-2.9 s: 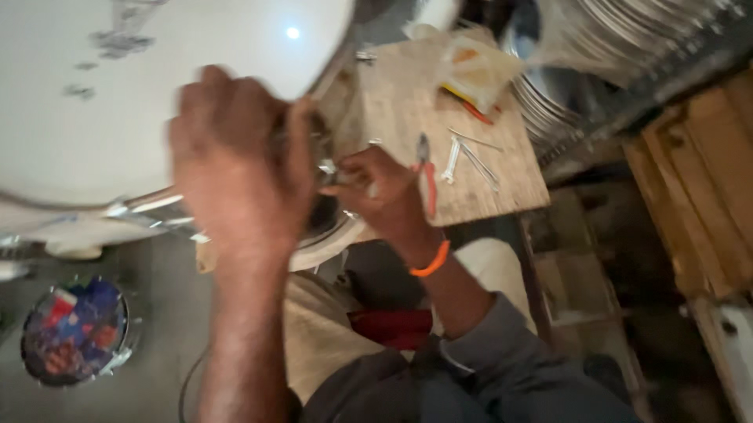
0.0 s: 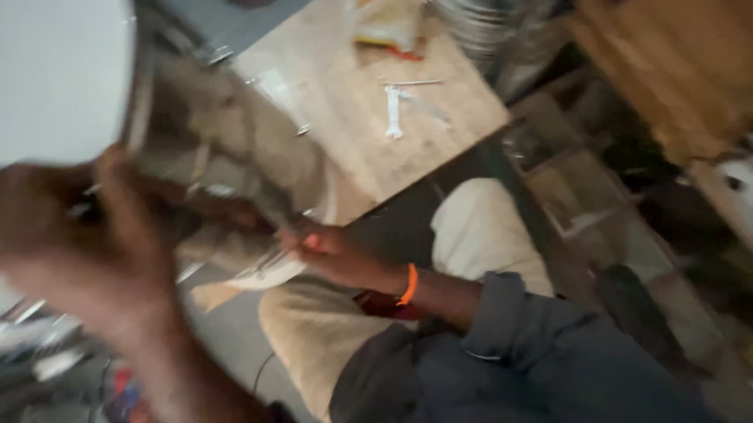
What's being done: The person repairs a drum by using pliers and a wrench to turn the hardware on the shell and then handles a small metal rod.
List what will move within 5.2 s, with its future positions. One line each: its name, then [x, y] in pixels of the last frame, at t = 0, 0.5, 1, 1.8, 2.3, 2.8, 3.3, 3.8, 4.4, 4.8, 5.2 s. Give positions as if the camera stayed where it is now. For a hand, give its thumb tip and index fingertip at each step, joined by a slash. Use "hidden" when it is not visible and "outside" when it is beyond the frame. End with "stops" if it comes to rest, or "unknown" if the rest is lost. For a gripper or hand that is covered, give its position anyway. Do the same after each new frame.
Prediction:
chrome drum with white head: hidden [54, 139] [68, 183] [73, 163] [69, 170] [67, 176] [61, 181] stops
red-handled pliers: [300, 235] [274, 200] [265, 204] [260, 198] [258, 222] [271, 203] [266, 210] [264, 214] [265, 213] [264, 206] [264, 212]
right hand: [289, 257]/[282, 244] [279, 209]/[283, 175] [266, 208]/[274, 175] [264, 209]/[270, 179] [266, 240]/[266, 235] [272, 213]/[277, 198] [268, 218]/[268, 190] [266, 228]/[277, 210] [266, 223]/[272, 202] [267, 214]/[274, 190] [264, 223]/[272, 206]

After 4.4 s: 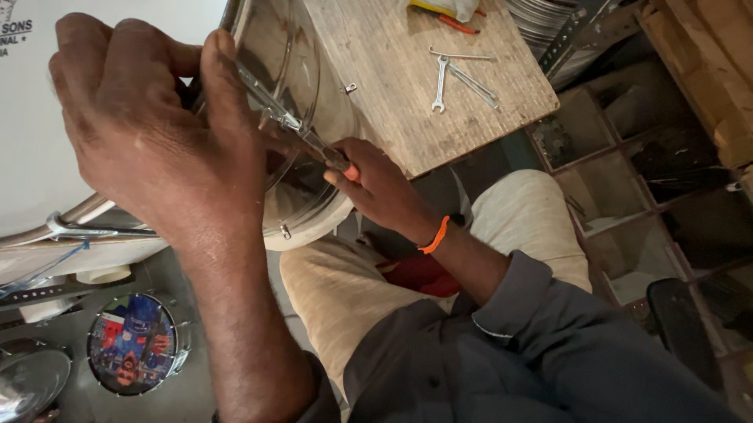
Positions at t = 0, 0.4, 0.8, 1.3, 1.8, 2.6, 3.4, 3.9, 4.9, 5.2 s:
chrome drum with white head: [165, 82] [164, 87] [166, 84] [165, 85] [164, 82] [169, 81] [166, 84] [162, 82] [143, 88] [147, 93]
right hand: [328, 176]/[334, 156] [331, 166]/[340, 143] [327, 175]/[334, 159] [324, 179]/[331, 176] [329, 175]/[330, 171] [326, 179]/[328, 170] [333, 184]/[332, 178] [324, 174]/[330, 168] [340, 174]/[345, 158] [328, 172]/[337, 162]

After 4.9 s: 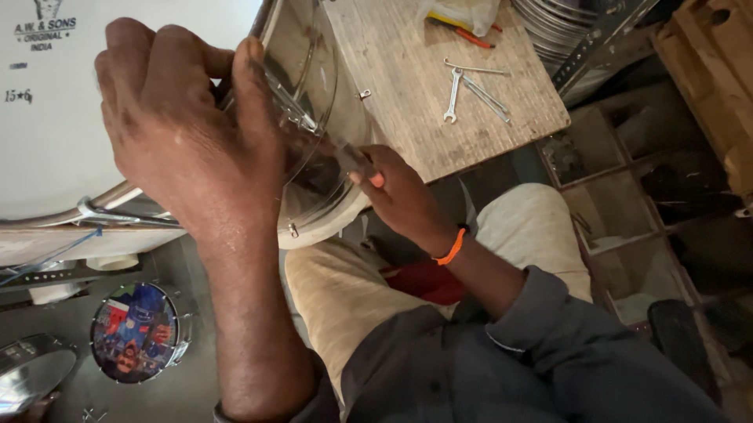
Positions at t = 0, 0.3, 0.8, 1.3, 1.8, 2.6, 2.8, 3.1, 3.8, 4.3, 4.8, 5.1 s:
chrome drum with white head: [177, 82] [180, 87] [111, 65] [96, 59] [99, 57] [116, 66] [112, 64] [117, 61] stops
red-handled pliers: [364, 168] [352, 165] [348, 163] [342, 167] [342, 178] [350, 169] [344, 175] [347, 168] [351, 187] [347, 165] [351, 189] [345, 172]
left hand: [253, 65]/[222, 96] [254, 67]/[223, 93] [255, 97]/[226, 88] [264, 69]/[228, 96] [252, 79]/[228, 96] [254, 109]/[232, 97] [251, 110]/[230, 99] [254, 109]/[231, 96] [254, 106]/[230, 93] [256, 75]/[226, 96] stops
right hand: [353, 175]/[359, 160] [342, 172]/[351, 164] [332, 175]/[343, 170] [327, 184]/[334, 192] [330, 195]/[331, 197] [336, 178]/[340, 171] [331, 184]/[332, 188] [333, 180]/[337, 178] [340, 192]/[359, 227] [333, 174]/[339, 173] [336, 194]/[356, 231] [330, 182]/[335, 179]

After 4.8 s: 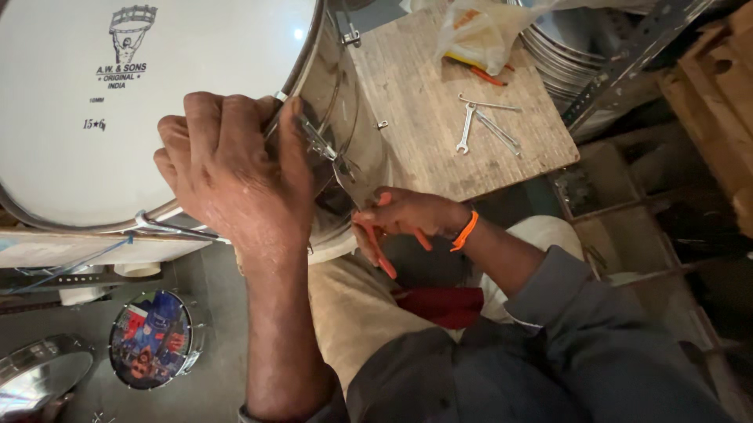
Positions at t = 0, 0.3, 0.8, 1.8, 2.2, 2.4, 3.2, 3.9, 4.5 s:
chrome drum with white head: [186, 92] [190, 91] [184, 95] [190, 99] [180, 102] [180, 103] [173, 107] [154, 125] [156, 126]
red-handled pliers: [369, 209] [363, 193] [369, 191] [367, 186] [364, 191] [367, 190] [363, 193] [368, 191] [369, 190]
left hand: [296, 109]/[270, 128] [296, 107]/[271, 125] [296, 104]/[270, 122] [295, 106]/[270, 123] [297, 106]/[270, 122] [296, 106]/[270, 121] [299, 105]/[272, 114] stops
right hand: [355, 213]/[371, 248] [349, 201]/[354, 199] [357, 195]/[364, 184] [351, 193]/[361, 193] [351, 200]/[357, 195] [350, 197]/[358, 196] [350, 207]/[352, 201] [351, 201]/[360, 197] [351, 200]/[365, 196]

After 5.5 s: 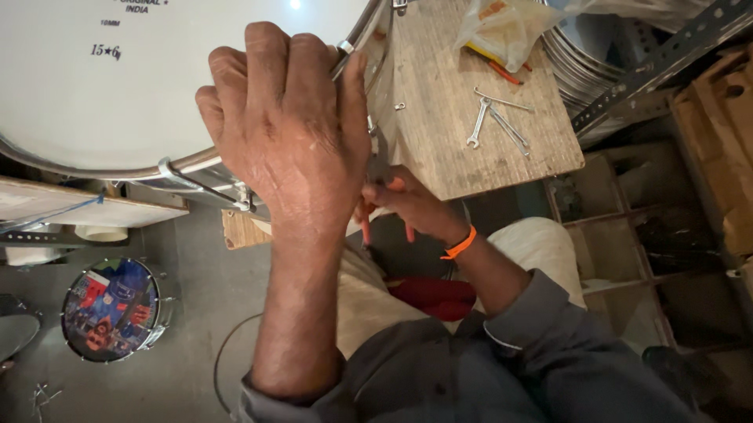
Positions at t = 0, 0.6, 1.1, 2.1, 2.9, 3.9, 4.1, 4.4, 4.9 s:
chrome drum with white head: [198, 59] [219, 48] [210, 52] [208, 56] [179, 34] [142, 81] [144, 89] [138, 85] [129, 90]
red-handled pliers: [382, 186] [385, 176] [386, 167] [384, 175] [391, 169] [448, 194] [466, 141] [504, 68] [402, 67]
left hand: [357, 56]/[326, 59] [353, 65]/[320, 73] [350, 71]/[321, 71] [346, 73]/[320, 69] [360, 74]/[320, 66] [350, 95]/[308, 79] [355, 89]/[300, 76] [340, 80]/[296, 75] [336, 74]/[297, 85]
right hand: [366, 188]/[366, 210] [373, 189]/[370, 197] [370, 174]/[379, 171] [368, 188]/[379, 201] [374, 167]/[384, 170] [429, 214]/[424, 198] [431, 146]/[427, 123] [439, 83]/[459, 73] [396, 109]/[405, 88]

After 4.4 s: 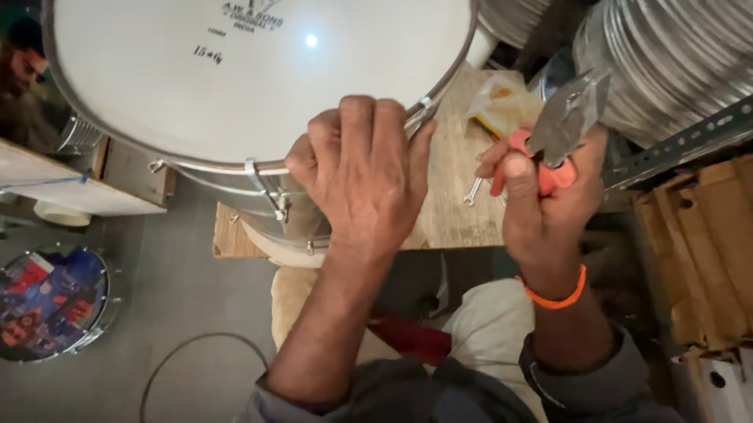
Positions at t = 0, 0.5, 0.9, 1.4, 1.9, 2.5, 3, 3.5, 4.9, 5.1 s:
chrome drum with white head: [261, 88] [255, 90] [255, 92] [236, 96] [232, 87] [228, 93] [264, 84] [279, 70] [273, 94] [286, 102]
red-handled pliers: [551, 150] [463, 129] [475, 127] [526, 157] [452, 224] [449, 227] stops
left hand: [423, 127]/[393, 114] [425, 122]/[391, 122] [423, 122]/[391, 120] [410, 146]/[383, 126] [371, 178]/[365, 138] [379, 179]/[373, 162] [403, 138]/[402, 133] [406, 125]/[404, 129] [339, 190]/[299, 192] [429, 181]/[423, 158]
right hand: [504, 149]/[518, 145] [456, 161]/[469, 145] [468, 147]/[490, 125] [503, 159]/[500, 150] [447, 238]/[450, 210] [453, 131]/[451, 79] [439, 122]/[446, 94] [429, 118]/[445, 94] [401, 208]/[418, 154] [426, 197]/[429, 167]

